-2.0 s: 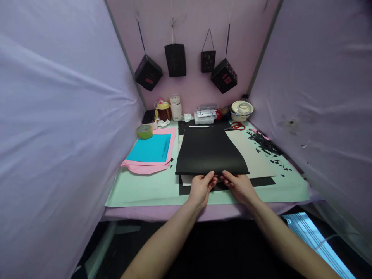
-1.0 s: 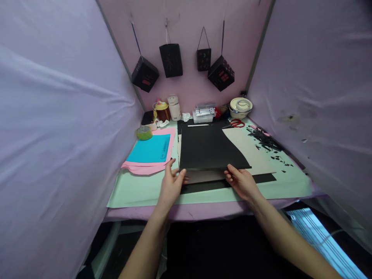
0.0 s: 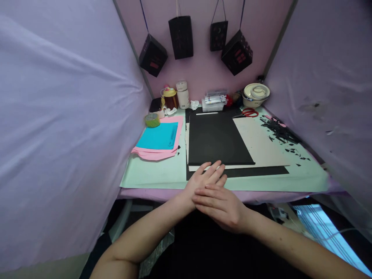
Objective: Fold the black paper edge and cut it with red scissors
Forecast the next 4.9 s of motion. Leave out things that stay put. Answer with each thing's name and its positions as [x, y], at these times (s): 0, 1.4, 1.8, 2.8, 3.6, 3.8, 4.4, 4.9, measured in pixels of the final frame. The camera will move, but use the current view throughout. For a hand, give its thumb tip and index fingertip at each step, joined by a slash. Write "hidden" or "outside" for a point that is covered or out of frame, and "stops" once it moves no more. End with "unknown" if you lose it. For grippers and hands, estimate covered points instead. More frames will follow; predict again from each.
large black paper sheet: [216, 136] [213, 138] [212, 138] [210, 141] [215, 140] [211, 138] [213, 139] [212, 142]
left hand: [220, 184]/[224, 179] [193, 165]/[193, 167] [193, 165]/[194, 165] [198, 168]/[200, 167] [197, 163]/[192, 166] [200, 158]/[202, 162] [192, 159]/[192, 157] [221, 162]/[217, 175]
right hand: [207, 213]/[195, 209] [205, 165]/[209, 167] [206, 165]/[209, 167] [205, 169]/[203, 168] [209, 163]/[207, 161] [208, 163]/[205, 159] [227, 163]/[223, 170] [226, 164]/[226, 178]

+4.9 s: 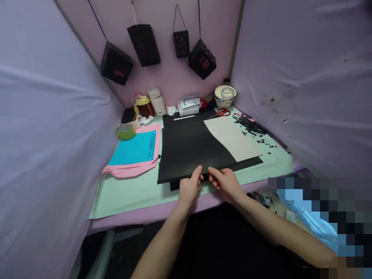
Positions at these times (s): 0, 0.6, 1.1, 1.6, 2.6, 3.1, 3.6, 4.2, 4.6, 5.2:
large black paper sheet: [189, 146] [187, 145] [193, 144] [197, 138] stops
left hand: [202, 165]/[201, 179] [196, 166]/[198, 178] [189, 176]/[189, 174] [200, 163]/[200, 163] [202, 161]/[200, 162] [202, 161]/[200, 162] [205, 161]/[204, 162] [209, 159]/[207, 160] stops
right hand: [207, 167]/[210, 180] [227, 161]/[227, 161] [228, 160]/[229, 161] [227, 159]/[228, 162] [219, 159]/[223, 161] [219, 158]/[224, 161] [218, 159]/[222, 160] [215, 157]/[221, 160] stops

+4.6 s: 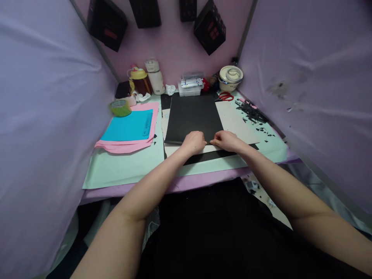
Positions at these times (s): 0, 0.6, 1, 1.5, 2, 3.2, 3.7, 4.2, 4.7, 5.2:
left hand: [205, 142]/[204, 144] [206, 143]/[206, 143] [206, 149]/[208, 148] [207, 151]/[207, 149] [207, 152]/[207, 150] [215, 141]/[214, 141] stops
right hand: [211, 141]/[217, 143] [211, 142]/[217, 142] [221, 137]/[218, 137] [214, 154]/[210, 146] [219, 151]/[216, 142] [223, 139]/[224, 142] [222, 139]/[224, 142] [222, 139]/[225, 142] [223, 138]/[227, 140] [224, 139]/[228, 141]

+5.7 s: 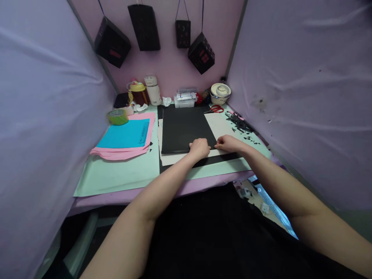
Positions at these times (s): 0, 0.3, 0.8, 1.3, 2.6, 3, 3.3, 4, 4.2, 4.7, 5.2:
left hand: [209, 147]/[207, 148] [209, 148]/[207, 147] [210, 149]/[210, 149] [211, 155]/[212, 155] [212, 156]/[213, 155] [213, 157]/[213, 154] [201, 154]/[199, 148] [191, 152]/[190, 152] [191, 152]/[189, 152] [190, 151]/[188, 152] [190, 151]/[188, 148]
right hand: [215, 146]/[219, 148] [216, 147]/[219, 148] [216, 147]/[219, 145] [217, 145]/[218, 145] [219, 156]/[214, 149] [218, 157]/[213, 150] [218, 156]/[212, 150] [199, 149]/[200, 149] stops

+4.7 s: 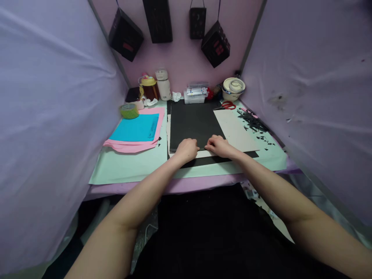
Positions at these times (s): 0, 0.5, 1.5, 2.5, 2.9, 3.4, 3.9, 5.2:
left hand: [198, 148]/[195, 148] [198, 148]/[196, 145] [202, 158]/[202, 159] [209, 159]/[207, 153] [208, 160]/[207, 152] [202, 158]/[202, 154] [188, 158]/[189, 152] [186, 150]/[184, 151]
right hand: [206, 146]/[209, 149] [206, 147]/[209, 146] [213, 146]/[216, 144] [223, 155]/[217, 149] [229, 154]/[227, 148] [208, 158]/[202, 150] [203, 159]/[200, 151] [195, 148]/[198, 151]

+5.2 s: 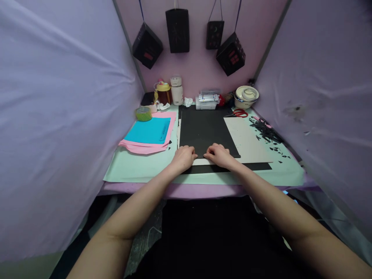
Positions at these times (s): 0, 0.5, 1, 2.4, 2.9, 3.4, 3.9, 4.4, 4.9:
left hand: [196, 155]/[193, 156] [195, 154]/[194, 155] [196, 154]/[194, 154] [190, 167]/[189, 157] [185, 169]/[189, 161] [203, 172]/[207, 163] [207, 167]/[206, 158] [202, 168]/[200, 157] [196, 170]/[191, 157]
right hand: [205, 154]/[208, 157] [205, 153]/[208, 157] [205, 154]/[208, 155] [205, 155]/[209, 154] [208, 153]/[208, 154] [209, 165]/[204, 157] [210, 165]/[205, 157] [228, 164]/[223, 156] [233, 165]/[230, 157]

